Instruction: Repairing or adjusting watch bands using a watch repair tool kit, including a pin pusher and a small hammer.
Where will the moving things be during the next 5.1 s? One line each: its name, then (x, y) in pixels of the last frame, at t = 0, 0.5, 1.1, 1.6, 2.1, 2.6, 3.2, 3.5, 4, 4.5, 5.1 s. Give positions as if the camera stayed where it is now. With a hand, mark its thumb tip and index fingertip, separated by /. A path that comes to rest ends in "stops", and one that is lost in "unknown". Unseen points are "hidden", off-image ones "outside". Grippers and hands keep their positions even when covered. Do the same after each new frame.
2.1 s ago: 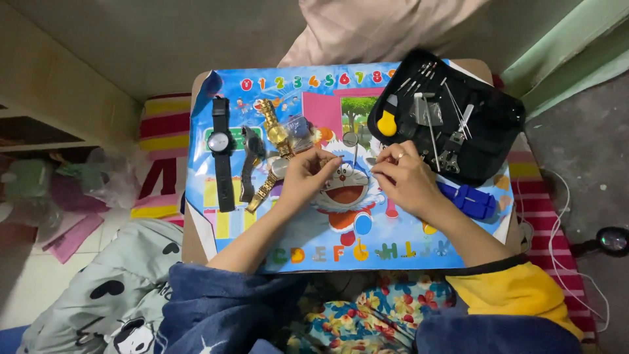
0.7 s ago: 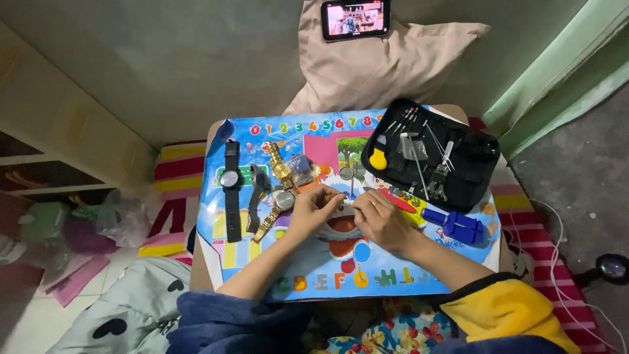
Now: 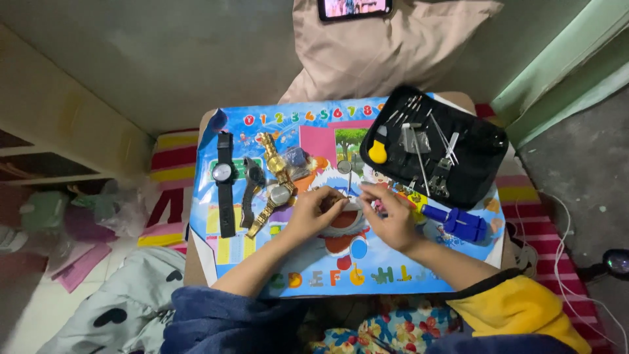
right hand: (360, 201)/(357, 189) (360, 201)/(359, 187) (365, 200)/(358, 197) (359, 200)/(353, 205) (357, 202)/(349, 204) (354, 203)/(346, 200) (357, 202)/(349, 206) stops

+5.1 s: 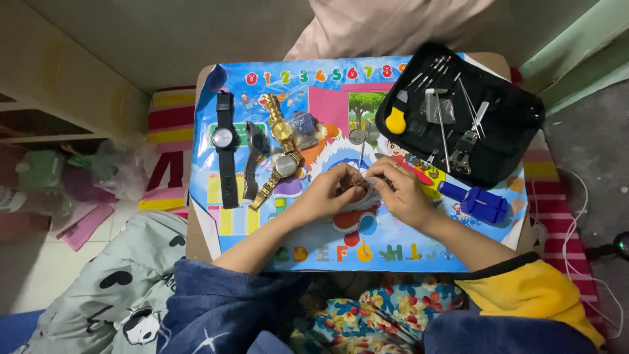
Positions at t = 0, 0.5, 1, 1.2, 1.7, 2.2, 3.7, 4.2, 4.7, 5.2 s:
small gold watch band link section: (357, 180) (354, 181) (352, 179) (352, 178) (359, 181) (360, 177) (373, 180) (368, 181) (362, 175) (359, 177)
right hand: (370, 176)/(364, 180) (368, 178)/(362, 180) (368, 176)/(361, 177) (368, 176)/(361, 176) (363, 178)/(358, 179) (370, 177)/(367, 176) (375, 170)/(374, 168) (371, 174)/(371, 172) (369, 179)/(367, 177) (369, 181)/(367, 181)

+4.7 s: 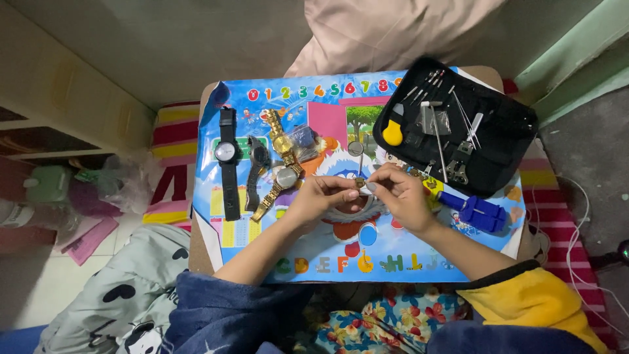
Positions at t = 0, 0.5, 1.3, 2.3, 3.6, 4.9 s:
left hand: (356, 196)/(357, 187) (356, 195)/(356, 192) (355, 188)/(356, 188) (352, 188)/(356, 186) (354, 189)/(360, 185) (355, 183)/(357, 179)

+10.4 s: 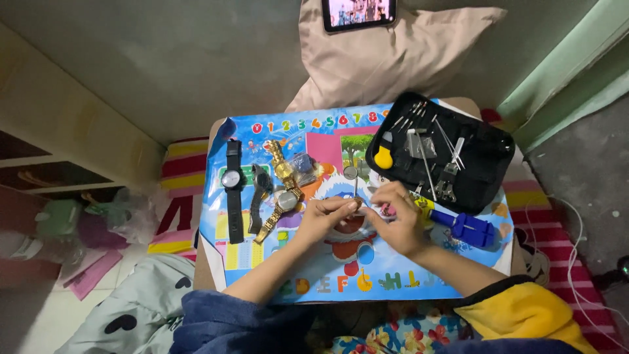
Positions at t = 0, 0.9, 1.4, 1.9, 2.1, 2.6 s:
small metal hammer: (426, 163) (426, 163) (422, 161) (396, 205) (384, 235) (381, 249)
small gold watch band link section: (357, 204) (354, 209) (349, 218) stops
left hand: (355, 208)/(357, 202) (356, 216)/(354, 194) (352, 219)/(348, 215) stops
right hand: (360, 209)/(369, 203) (362, 209)/(356, 208) (412, 179)/(415, 175) (416, 225)/(417, 220) (395, 255)/(393, 252) (391, 255)/(390, 248)

